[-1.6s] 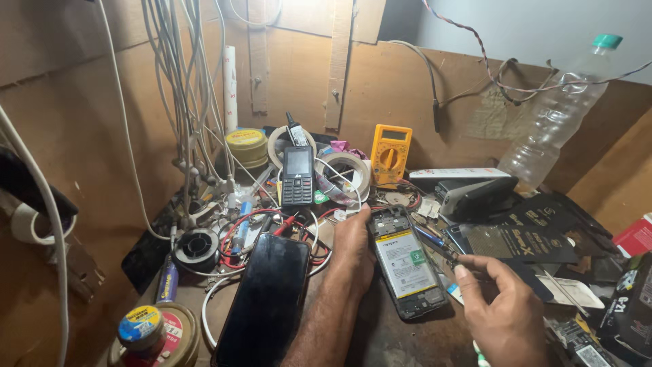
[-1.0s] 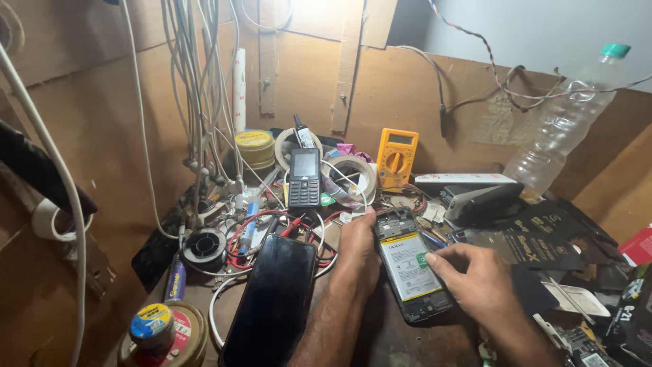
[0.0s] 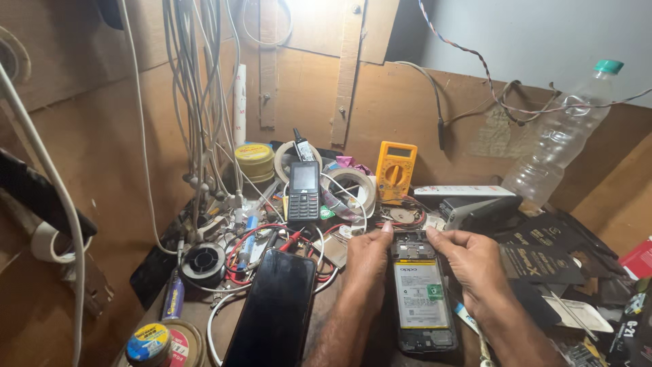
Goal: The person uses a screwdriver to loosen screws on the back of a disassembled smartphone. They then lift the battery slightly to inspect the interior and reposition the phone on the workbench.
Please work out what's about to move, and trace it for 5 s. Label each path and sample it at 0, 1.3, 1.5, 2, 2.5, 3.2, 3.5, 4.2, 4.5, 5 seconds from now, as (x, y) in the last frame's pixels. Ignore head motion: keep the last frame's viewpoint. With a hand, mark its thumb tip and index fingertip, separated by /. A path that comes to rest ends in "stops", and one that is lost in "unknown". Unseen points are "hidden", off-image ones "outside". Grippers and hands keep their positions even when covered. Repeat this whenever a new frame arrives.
left hand: (389, 224)/(407, 235) (388, 232)/(401, 236) (391, 231)/(401, 236) (391, 226)/(402, 241) (382, 222)/(397, 235) (396, 222)/(403, 228) (393, 222)/(397, 228) (389, 219)/(394, 226) (393, 220)/(396, 226) (386, 217)/(399, 236)
right hand: (432, 232)/(426, 239) (430, 230)/(427, 238) (430, 231)/(428, 236) (421, 230)/(419, 238) (431, 242)/(424, 247) (427, 231)/(420, 231) (417, 219)/(414, 226) (414, 222)/(411, 225) (409, 224)/(406, 227) (407, 230)/(406, 231)

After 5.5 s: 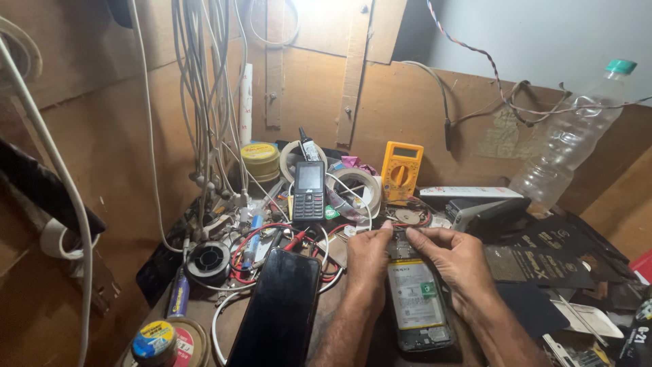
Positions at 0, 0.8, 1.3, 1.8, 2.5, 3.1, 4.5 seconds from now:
left hand: (388, 221)/(403, 233) (377, 225)/(397, 229) (376, 226)/(395, 233) (368, 229)/(386, 233) (367, 227)/(392, 231) (382, 237)/(399, 238) (387, 228)/(399, 241)
right hand: (414, 234)/(410, 237) (420, 239)/(414, 238) (419, 241)/(414, 237) (418, 245)/(416, 238) (421, 244)/(418, 239) (426, 245)/(425, 240) (414, 239)/(409, 240)

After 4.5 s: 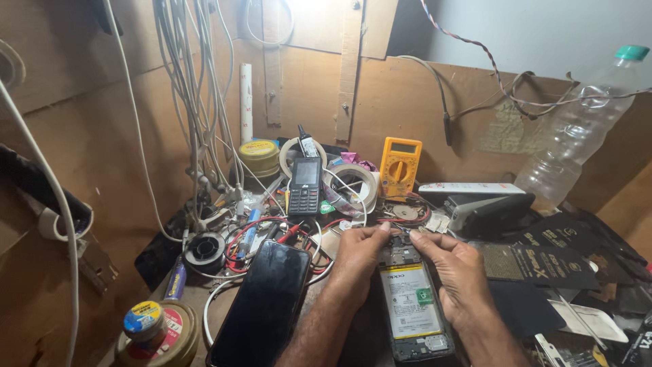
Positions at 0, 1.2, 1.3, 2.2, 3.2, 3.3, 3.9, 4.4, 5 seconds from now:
opened smartphone with exposed battery: (412, 297) (413, 296) (413, 297) (412, 294) (393, 249) (393, 250) (401, 255) (406, 257) (407, 257)
left hand: (389, 224)/(402, 237) (388, 225)/(402, 232) (387, 224)/(402, 232) (387, 227)/(401, 230) (341, 206)/(353, 202) (341, 206)/(354, 202) (359, 204)/(368, 207) (360, 207)/(365, 213) (364, 209)/(370, 214)
right hand: (416, 235)/(412, 237) (425, 235)/(415, 238) (425, 235)/(416, 238) (426, 237)/(416, 238) (429, 273)/(419, 261) (430, 274)/(419, 261) (446, 263)/(435, 256) (453, 250)/(439, 252) (449, 244)/(436, 247)

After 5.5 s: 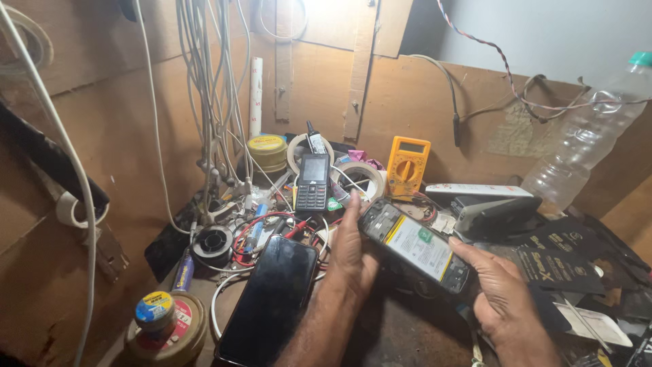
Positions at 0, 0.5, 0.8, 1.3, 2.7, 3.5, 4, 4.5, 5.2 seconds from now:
opened smartphone with exposed battery: (416, 247) (409, 243) (409, 243) (404, 237) (423, 285) (413, 287) (411, 289) (404, 285) (404, 283)
left hand: (352, 198)/(377, 197) (344, 206)/(377, 196) (348, 205)/(377, 203) (357, 204)/(386, 209) (391, 221)/(403, 233) (389, 220)/(399, 232) (388, 220)/(397, 238) (380, 219)/(392, 236) (379, 218)/(391, 234)
right hand: (458, 246)/(453, 242) (448, 242)/(456, 235) (436, 280)/(434, 250) (454, 271)/(444, 245) (431, 224)/(427, 227) (419, 226)/(414, 232) (416, 226)/(412, 234) (434, 221)/(420, 231) (415, 239)/(419, 232)

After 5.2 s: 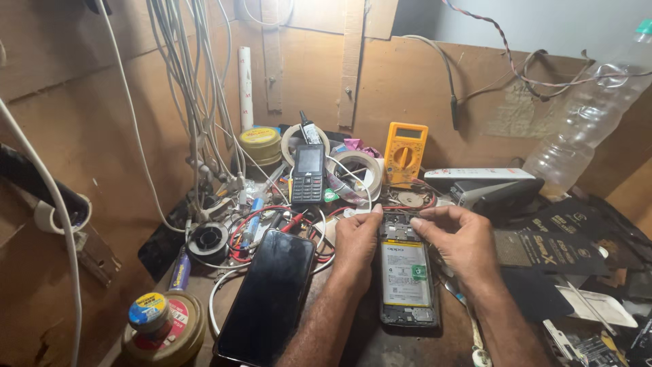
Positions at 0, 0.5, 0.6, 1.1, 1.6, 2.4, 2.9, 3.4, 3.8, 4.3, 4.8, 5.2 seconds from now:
opened smartphone with exposed battery: (406, 270) (408, 270) (408, 269) (409, 269) (409, 271) (417, 270) (417, 268) (420, 266) (417, 251) (414, 254) stops
thin black phone frame rim: hidden hidden (411, 271) (412, 269) (433, 235) (456, 257) (441, 244) (430, 247) (421, 250) (417, 255) (416, 255) hidden
left hand: (378, 206)/(392, 222) (375, 205)/(393, 220) (380, 204)/(394, 223) (363, 198)/(378, 226) (369, 202)/(387, 223) (392, 208)/(401, 222) (392, 208)/(405, 218) (384, 201)/(405, 211) (375, 208)/(390, 210) (371, 196)/(390, 207) (372, 203)/(389, 210) (386, 205)/(398, 209)
right hand: (416, 226)/(420, 218) (419, 223)/(425, 212) (419, 222)/(424, 211) (434, 219)/(427, 206) (484, 208)/(476, 194) (503, 269)/(516, 259) (459, 278)/(464, 207) (463, 286)/(506, 229) (402, 282)/(465, 236) (391, 295)/(465, 246) (397, 291)/(453, 262) (396, 295)/(451, 267)

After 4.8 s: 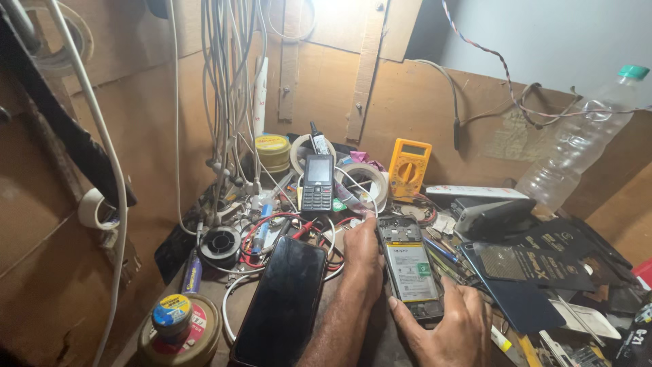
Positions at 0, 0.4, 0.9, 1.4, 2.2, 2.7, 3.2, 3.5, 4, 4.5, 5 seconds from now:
opened smartphone with exposed battery: (411, 268) (412, 269) (411, 274) (410, 280) (411, 284) (410, 285) (408, 282) (410, 280) (408, 282) (403, 270) (408, 251)
left hand: (369, 215)/(386, 223) (384, 218)/(395, 223) (384, 219)/(395, 222) (381, 221)/(391, 228) (384, 222)/(396, 227) (384, 224)/(395, 223) (384, 215)/(397, 226) (383, 216)/(396, 224) (380, 215)/(392, 225) (372, 208)/(383, 212) (391, 225)/(398, 229)
right hand: (393, 303)/(447, 276) (392, 307)/(445, 280) (426, 218)/(421, 226) (421, 226)/(415, 228) (421, 224)/(416, 225) (419, 228)/(415, 230) (419, 226)/(417, 224) (412, 227)/(401, 218) (406, 229)/(396, 220) (415, 232)/(409, 237) (429, 228)/(424, 229)

